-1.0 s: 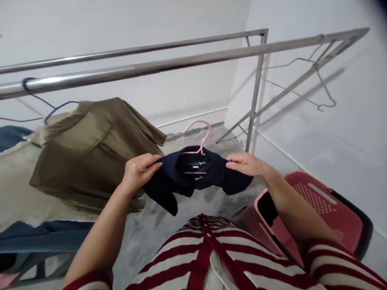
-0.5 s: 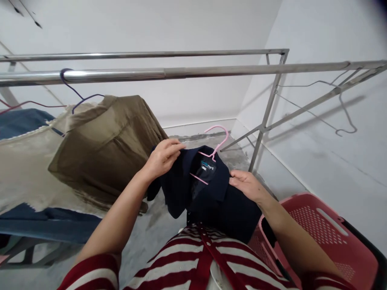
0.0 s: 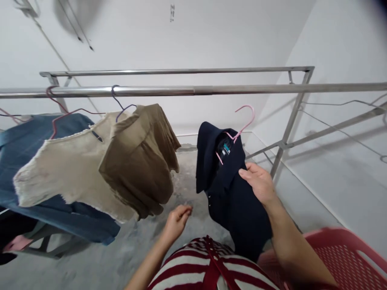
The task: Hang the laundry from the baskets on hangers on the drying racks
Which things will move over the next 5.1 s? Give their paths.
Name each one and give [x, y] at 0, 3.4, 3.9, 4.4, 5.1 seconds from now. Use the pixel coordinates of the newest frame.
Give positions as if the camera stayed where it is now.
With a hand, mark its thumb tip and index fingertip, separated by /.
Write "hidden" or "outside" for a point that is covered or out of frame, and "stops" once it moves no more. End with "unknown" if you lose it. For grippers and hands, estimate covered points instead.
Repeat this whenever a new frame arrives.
navy collared shirt: [230, 185] [190, 152] stops
pink hanger: [233, 139] [190, 107] stops
black beaded top: hidden hidden [280, 194] [274, 206] [249, 211]
left hand: [189, 211]/[193, 212] [235, 198]/[235, 196] [240, 184]/[237, 175] [246, 219]/[241, 219] [250, 186]/[253, 181]

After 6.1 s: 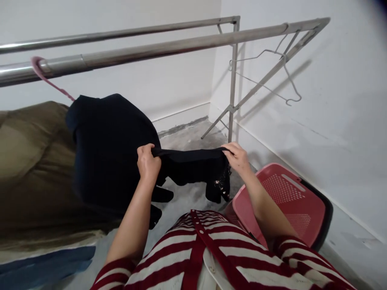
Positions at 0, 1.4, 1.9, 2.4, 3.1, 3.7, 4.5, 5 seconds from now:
black beaded top: [190, 167] [182, 193] [181, 169] [182, 160] [182, 182] [190, 193] [189, 213] [162, 203]
white wire hanger: [272, 68] [281, 56] [252, 161] [214, 175] [206, 180] [232, 188] [252, 232] [182, 196]
left hand: [154, 155]/[154, 145] [166, 173]/[166, 170] [167, 136]/[169, 133] [178, 135]/[179, 130] [184, 165]/[182, 164] [192, 172]/[182, 171] [197, 182]/[178, 186] [125, 191]/[124, 182]
right hand: [225, 150]/[219, 148] [276, 95]/[273, 100] [259, 154]/[253, 153] [224, 173]/[219, 171] [214, 175]/[210, 173] [239, 177]/[234, 174] unknown

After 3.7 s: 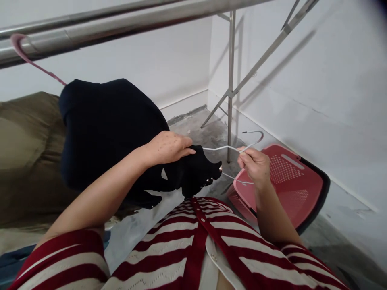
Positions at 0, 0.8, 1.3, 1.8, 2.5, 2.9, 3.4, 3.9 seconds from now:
black beaded top: [193, 171] [193, 184] [167, 182] [181, 165] [193, 156] [200, 160] [208, 154] [207, 163]
white wire hanger: [233, 160] [253, 189] [185, 171] [179, 143] [189, 132] [200, 134] [211, 120] [199, 139]
left hand: [194, 151]/[184, 151] [200, 155]/[182, 163] [131, 166]/[129, 162] [136, 157]/[133, 148] [146, 148]/[146, 141] [156, 149]/[153, 137] [144, 137]/[145, 132] [170, 140]/[180, 138]

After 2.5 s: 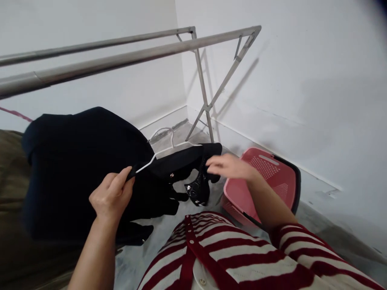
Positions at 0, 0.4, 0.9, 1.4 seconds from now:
black beaded top: [180, 173] [187, 177] [193, 169] [194, 178]
white wire hanger: [173, 151] [186, 151] [200, 137] [191, 153]
left hand: [130, 174]/[130, 166] [141, 173]/[136, 162] [127, 163]/[128, 157] [155, 162]/[164, 158]
right hand: [210, 170]/[208, 169] [220, 151]/[219, 151] [234, 146]/[234, 141] [226, 157]/[226, 156]

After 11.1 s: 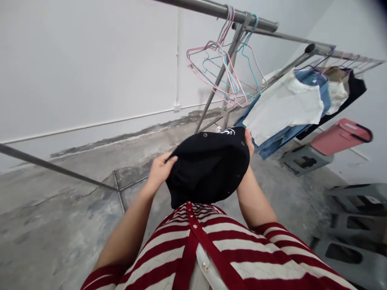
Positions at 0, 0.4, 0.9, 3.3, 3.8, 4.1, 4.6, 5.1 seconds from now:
black top with white-striped collar: [209, 168] [183, 177] [175, 184] hidden hidden [117, 170] [106, 157] [134, 164]
pink wire hanger: [218, 68] [218, 68] [218, 68] hidden [260, 140] [227, 151] [172, 167] [174, 170]
left hand: [178, 157]/[180, 156] [189, 153]/[195, 147] [146, 187]/[150, 177] unknown

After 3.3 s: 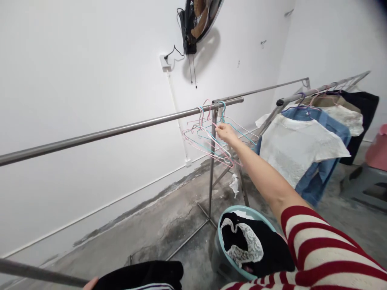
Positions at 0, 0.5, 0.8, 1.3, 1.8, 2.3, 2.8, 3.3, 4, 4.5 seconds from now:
black top with white-striped collar: hidden hidden outside [102, 282] [132, 286] [132, 289] outside outside [116, 288] outside
pink wire hanger: hidden [285, 205] [247, 229] [183, 270] [188, 270] [213, 257] [187, 225] [182, 259] [125, 236] [157, 234]

